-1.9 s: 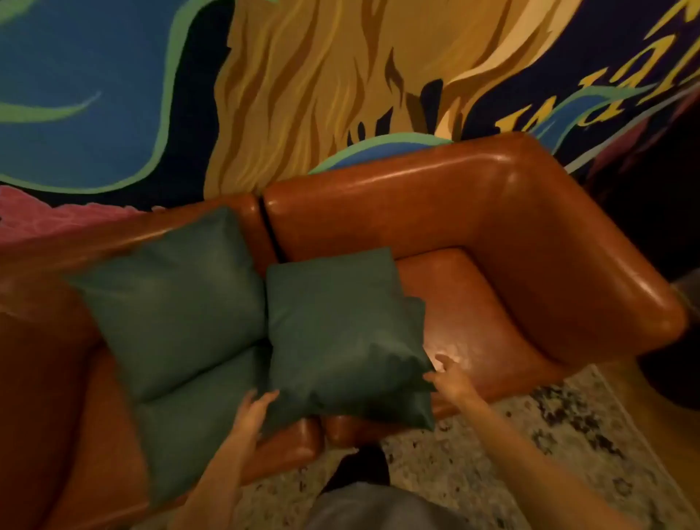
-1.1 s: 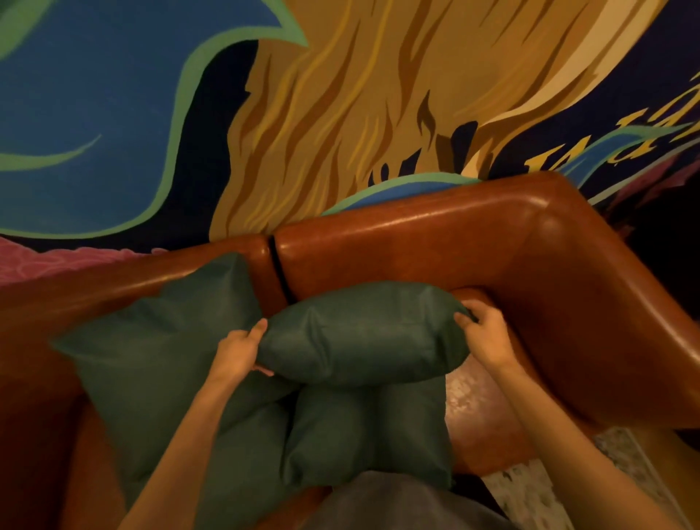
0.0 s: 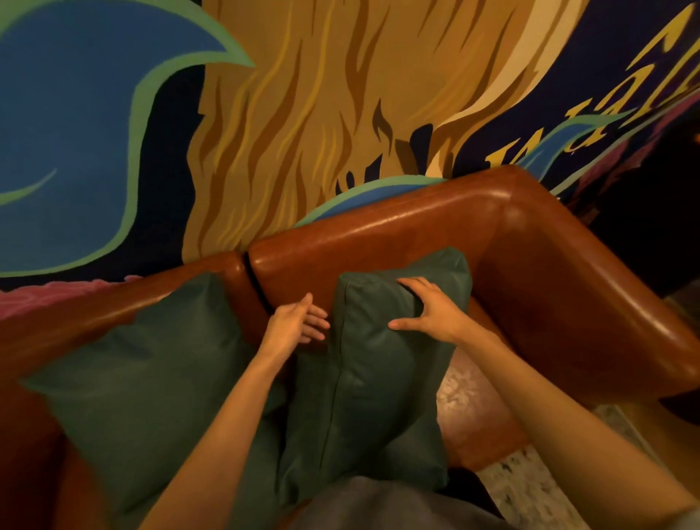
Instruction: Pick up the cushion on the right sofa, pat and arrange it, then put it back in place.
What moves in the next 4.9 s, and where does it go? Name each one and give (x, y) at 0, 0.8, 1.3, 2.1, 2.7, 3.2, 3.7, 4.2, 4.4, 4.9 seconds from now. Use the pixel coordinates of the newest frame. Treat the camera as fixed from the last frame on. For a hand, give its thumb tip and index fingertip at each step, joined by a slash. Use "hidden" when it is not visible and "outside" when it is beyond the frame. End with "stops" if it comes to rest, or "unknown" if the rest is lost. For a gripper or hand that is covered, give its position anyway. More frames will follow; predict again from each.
dark green cushion: (372, 366) (358, 374) (372, 382) (361, 393) (375, 399) (483, 361) (566, 312) (550, 313) (553, 309) (563, 315)
left hand: (311, 296)/(326, 319) (385, 320)/(354, 289) (361, 320)/(355, 284) (291, 336)/(291, 325) (361, 404)/(385, 331) (473, 348)/(499, 308) (552, 299)/(586, 270) (533, 295)/(545, 269) (520, 259)/(511, 229) (515, 241)/(512, 239)
right hand: (387, 324)/(395, 281) (334, 403)/(324, 380) (410, 365)/(419, 299) (408, 408)/(411, 335) (410, 411)/(417, 350) (515, 374)/(526, 334) (587, 324)/(608, 301) (577, 336)/(597, 313) (613, 359)/(633, 343) (651, 357)/(646, 357)

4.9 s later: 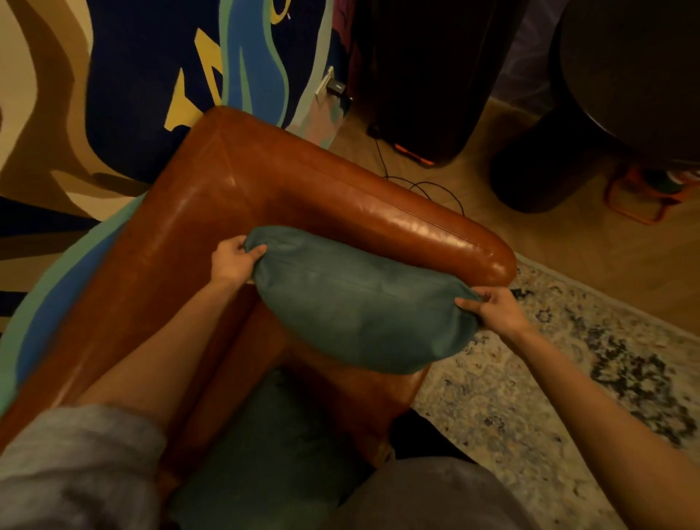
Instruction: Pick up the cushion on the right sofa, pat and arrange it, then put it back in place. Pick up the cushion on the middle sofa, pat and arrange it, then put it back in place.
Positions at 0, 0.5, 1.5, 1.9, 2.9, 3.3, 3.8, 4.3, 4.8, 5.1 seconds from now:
dark green cushion: (363, 301) (372, 314) (357, 326) stops
dark green cushion: (268, 459) (268, 459) (268, 459) (289, 461) (267, 487) (268, 480) (267, 476) (236, 509) (227, 482) (202, 439)
left hand: (263, 248)/(260, 243) (280, 256)/(280, 247) outside outside outside outside outside outside outside/(151, 514) (151, 488)/(121, 455)
right hand: (456, 302)/(453, 300) (470, 318)/(468, 318) (340, 468)/(331, 482) (362, 481)/(360, 481) (270, 485)/(252, 462) (253, 489)/(236, 448) (272, 520)/(237, 458) outside/(193, 513) (234, 484)/(202, 444) (200, 417)/(169, 391)

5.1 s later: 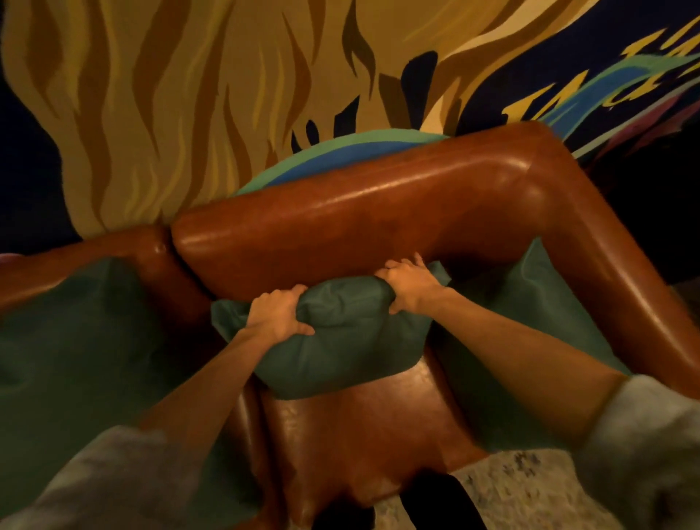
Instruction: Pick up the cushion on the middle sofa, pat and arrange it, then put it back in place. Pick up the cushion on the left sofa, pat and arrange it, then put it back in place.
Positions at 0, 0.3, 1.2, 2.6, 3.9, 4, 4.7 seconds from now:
dark green cushion: (337, 331) (328, 295) stops
dark green cushion: (77, 366) (77, 366) (77, 366) (77, 366) (86, 432) (89, 435) (191, 371)
left hand: (317, 329)/(306, 288) (301, 285)/(288, 249) (305, 368)/(310, 364) outside outside outside unknown
right hand: (392, 312)/(375, 274) (376, 260)/(361, 220) (359, 372)/(346, 360) outside outside outside (66, 414)/(96, 373)

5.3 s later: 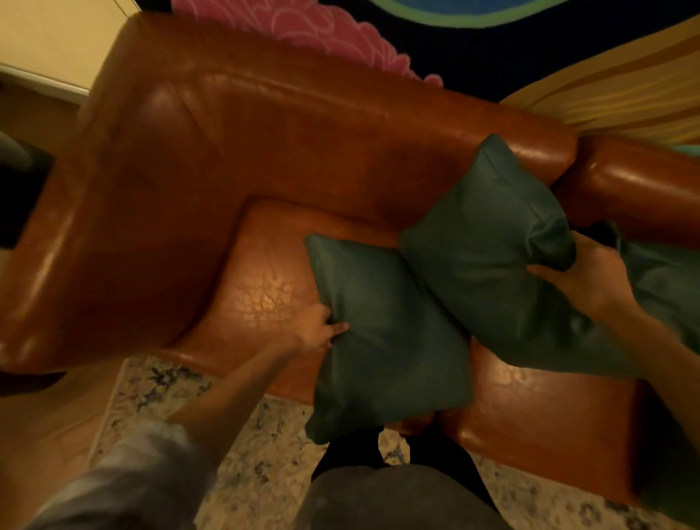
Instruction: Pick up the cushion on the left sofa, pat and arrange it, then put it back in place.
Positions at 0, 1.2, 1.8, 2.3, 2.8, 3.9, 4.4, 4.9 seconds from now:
dark green cushion: (509, 268) (451, 247) stops
dark green cushion: (388, 333) (273, 352) (217, 308) (201, 281) (226, 256) (205, 264) (172, 315) (191, 291)
left hand: (350, 326)/(333, 334) (273, 367)/(240, 365) (199, 319)/(170, 328) (102, 284)/(88, 268) (108, 254)/(118, 229) (97, 301)/(108, 258) (77, 281)/(100, 282) (112, 284)/(138, 278)
right hand: (529, 269)/(551, 244) (454, 360)/(449, 327) (363, 422)/(364, 406) (197, 320)/(229, 304) (202, 302)/(234, 296) (196, 285)/(223, 273) (187, 314)/(220, 306) (200, 294)/(230, 281)

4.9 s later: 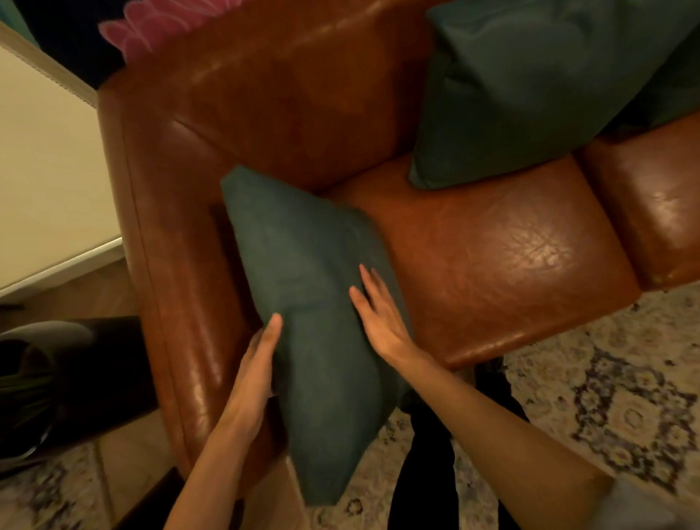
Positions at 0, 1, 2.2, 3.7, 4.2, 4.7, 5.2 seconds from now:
dark green cushion: (530, 82) (530, 82) (530, 82) (530, 82) (530, 82) (524, 73) (483, 82)
dark green cushion: (317, 322) (308, 345) (311, 370) (332, 350) (316, 304) stops
left hand: (279, 317)/(286, 312) (295, 287)/(232, 264) (277, 267)/(233, 243) (222, 216)/(213, 209) (306, 153)/(301, 132) (470, 6)/outside (487, 8)/outside
right hand: (350, 290)/(362, 264) (315, 287)/(328, 251) (328, 283)/(340, 249) (243, 276)/(243, 230) (409, 198)/(418, 171) (635, 32)/(673, 18) (580, 17)/outside

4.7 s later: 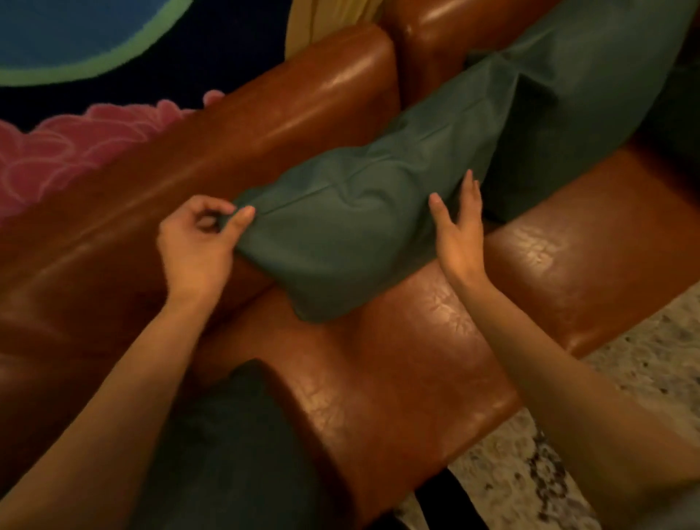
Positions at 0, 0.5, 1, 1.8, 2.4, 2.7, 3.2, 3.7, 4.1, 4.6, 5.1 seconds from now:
dark green cushion: (372, 202) (351, 195) (331, 207) (327, 219) (307, 223) (314, 217) (338, 213) (307, 226) (302, 234) (313, 235) (313, 235)
left hand: (253, 212)/(240, 211) (274, 207)/(240, 177) (298, 209)/(252, 174) (250, 213)/(222, 230) (271, 237)/(224, 188) (264, 265)/(217, 199) (290, 256)/(250, 207) (259, 269)/(221, 219) (256, 268)/(217, 216) (284, 222)/(282, 169) (515, 185)/(482, 165)
right hand: (434, 195)/(468, 172) (380, 186)/(393, 151) (328, 166)/(323, 130) (367, 114)/(387, 94) (314, 184)/(307, 139) (404, 132)/(435, 121) (415, 138)/(408, 153) (393, 155)/(384, 165) (384, 154)/(381, 166) (428, 220)/(425, 225) (660, 141)/(645, 138)

